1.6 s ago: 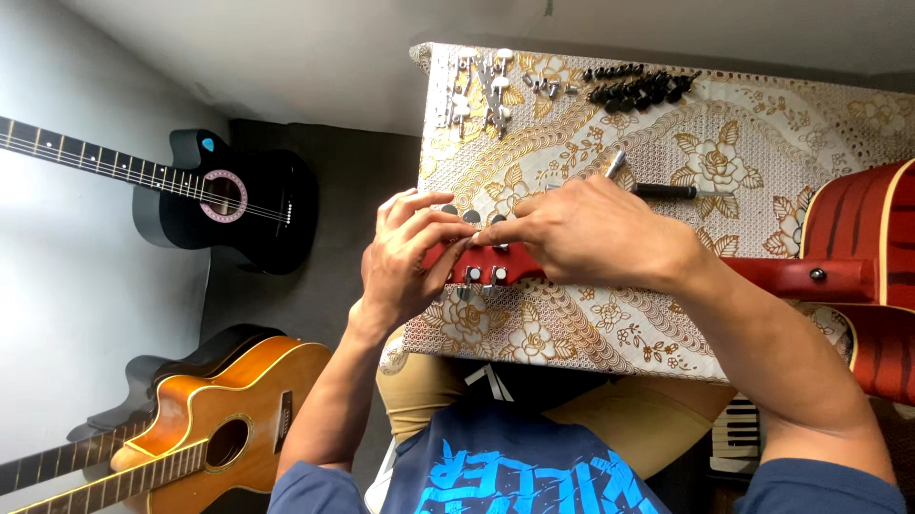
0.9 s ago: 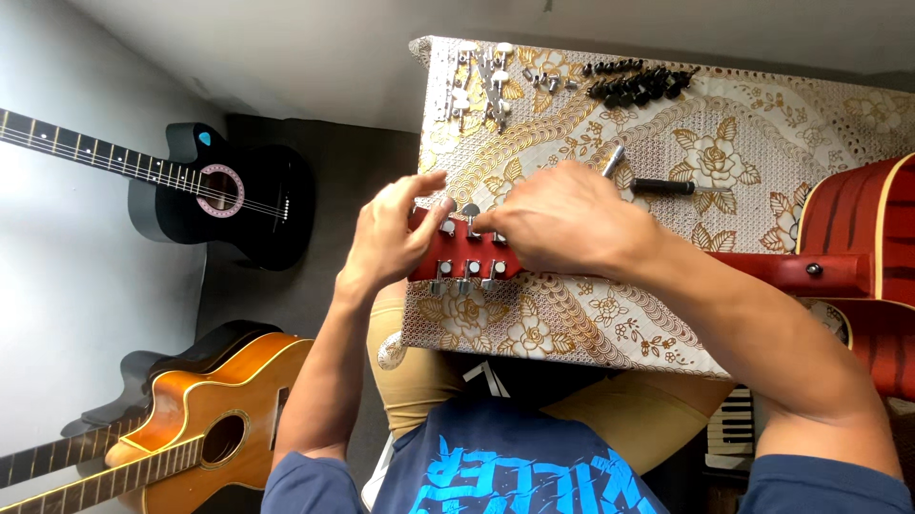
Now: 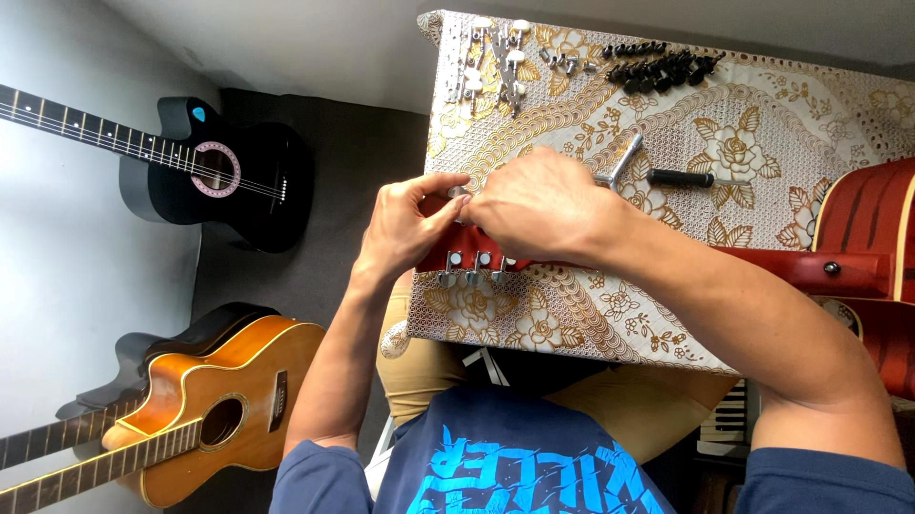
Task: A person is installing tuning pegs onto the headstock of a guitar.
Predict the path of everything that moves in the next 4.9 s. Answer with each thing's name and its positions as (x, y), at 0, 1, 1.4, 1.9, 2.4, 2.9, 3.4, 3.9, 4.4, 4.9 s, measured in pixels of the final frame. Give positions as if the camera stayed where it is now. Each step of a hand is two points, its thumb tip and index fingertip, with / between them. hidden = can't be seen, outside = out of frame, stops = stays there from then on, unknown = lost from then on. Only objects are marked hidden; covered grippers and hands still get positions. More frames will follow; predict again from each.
left hand: (462, 201)/(472, 176) (462, 206)/(473, 178) (461, 209)/(468, 182) (459, 218)/(460, 200) (447, 224)/(455, 214) (446, 237)/(446, 232) (459, 231)/(462, 222) (458, 206)/(462, 167) (460, 207)/(460, 180) (464, 220)/(468, 212)
right hand: (484, 211)/(506, 227) (476, 222)/(496, 231) (462, 211)/(479, 217) (452, 219)/(462, 213) (439, 216)/(453, 218) (443, 223)/(464, 223) (523, 219)/(471, 202) (490, 209)/(487, 220) (483, 211)/(480, 218) (492, 227)/(467, 209)

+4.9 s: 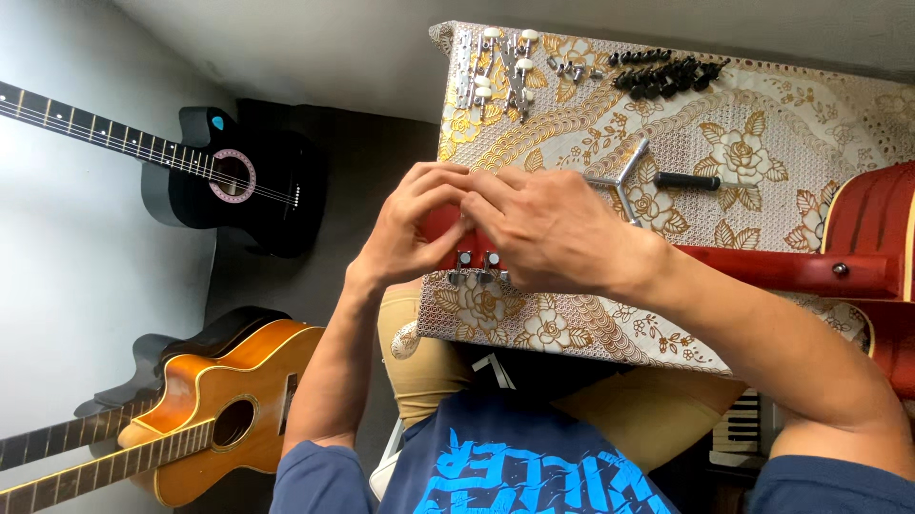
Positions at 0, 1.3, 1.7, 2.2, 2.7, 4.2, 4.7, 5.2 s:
red acoustic guitar: (779, 271) (783, 273) (779, 272) (777, 272) (787, 263) (625, 271) (536, 257) (637, 265)
left hand: (474, 219)/(478, 211) (482, 226)/(484, 212) (478, 224)/(479, 221) (470, 219)/(463, 171) (474, 224)/(472, 206) (469, 238)/(461, 210) (468, 235)/(463, 210) (467, 232)/(452, 195)
right hand: (502, 224)/(478, 207) (502, 208)/(512, 205) (495, 218)/(504, 215) (489, 223)/(512, 216) (497, 226)/(513, 224) (503, 233)/(487, 220) (504, 222)/(509, 219) (498, 231)/(496, 227)

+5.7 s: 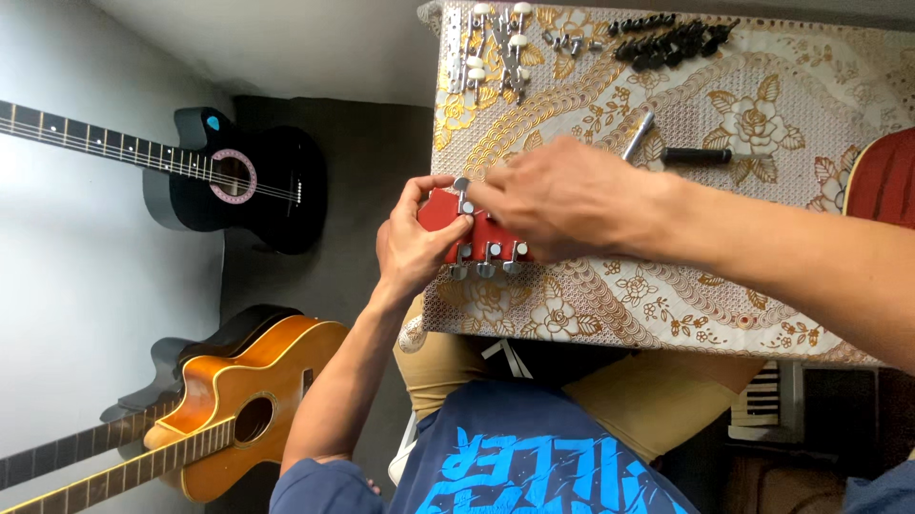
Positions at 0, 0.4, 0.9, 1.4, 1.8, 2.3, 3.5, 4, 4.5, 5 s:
red acoustic guitar: (522, 248) (440, 210) (626, 253) (634, 248) (478, 241) (483, 236) (645, 247) (632, 252) (626, 254) (641, 246)
left hand: (465, 219)/(445, 178) (466, 215)/(443, 177) (464, 217)/(442, 178) (473, 218)/(450, 186) (472, 220)/(448, 187) (473, 220)/(451, 188) (483, 221)/(463, 188) (478, 222)/(456, 192) stops
right hand: (519, 217)/(510, 208) (490, 225)/(495, 216) (500, 212)/(489, 210) (510, 214)/(505, 209) (510, 212)/(499, 210) (506, 210)/(502, 208) (527, 213)/(508, 207) (495, 211)/(489, 208) (518, 203)/(513, 199) (490, 225)/(486, 220)

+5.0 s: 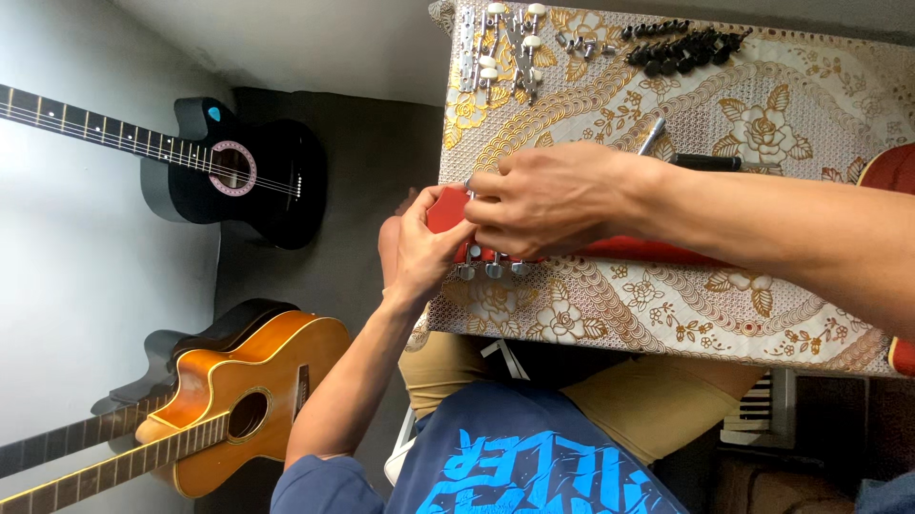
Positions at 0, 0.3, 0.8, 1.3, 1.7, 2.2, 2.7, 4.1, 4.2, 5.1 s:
red acoustic guitar: (650, 250) (649, 253) (495, 238) (659, 246) (450, 208) (647, 254) (452, 210) stops
right hand: (501, 225)/(497, 219) (515, 214)/(506, 212) (529, 208)/(514, 195) (510, 219)/(513, 213) (507, 234)/(501, 219) (523, 216)/(505, 209) (506, 224)/(503, 214) (514, 222)/(512, 212) (514, 222)/(517, 211) (495, 222)/(506, 225)

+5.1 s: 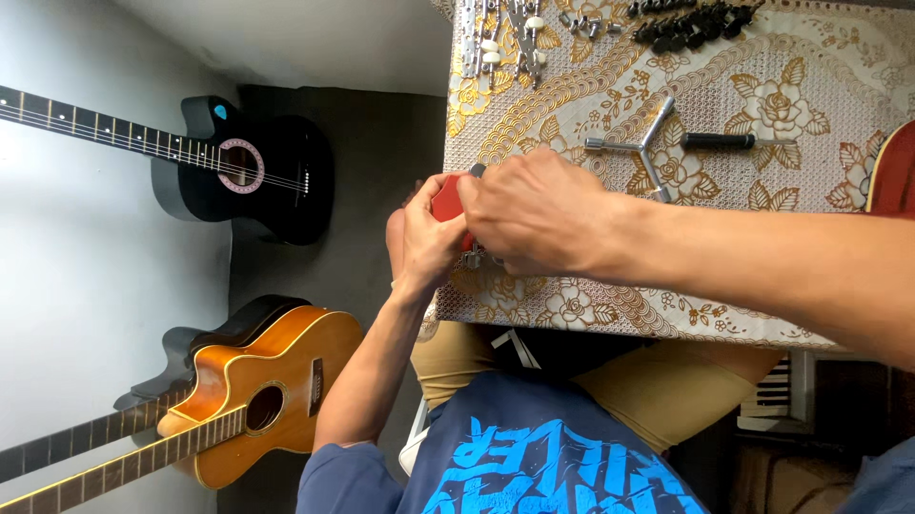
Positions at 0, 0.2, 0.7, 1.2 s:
red acoustic guitar: (450, 201) (623, 240) (644, 236) (457, 198)
left hand: (490, 206)/(468, 178) (492, 203)/(470, 181) (477, 210)/(465, 197) (483, 202)/(463, 199)
right hand: (497, 209)/(508, 212) (509, 191)/(514, 194) (518, 202)/(518, 197) (511, 205)/(521, 201)

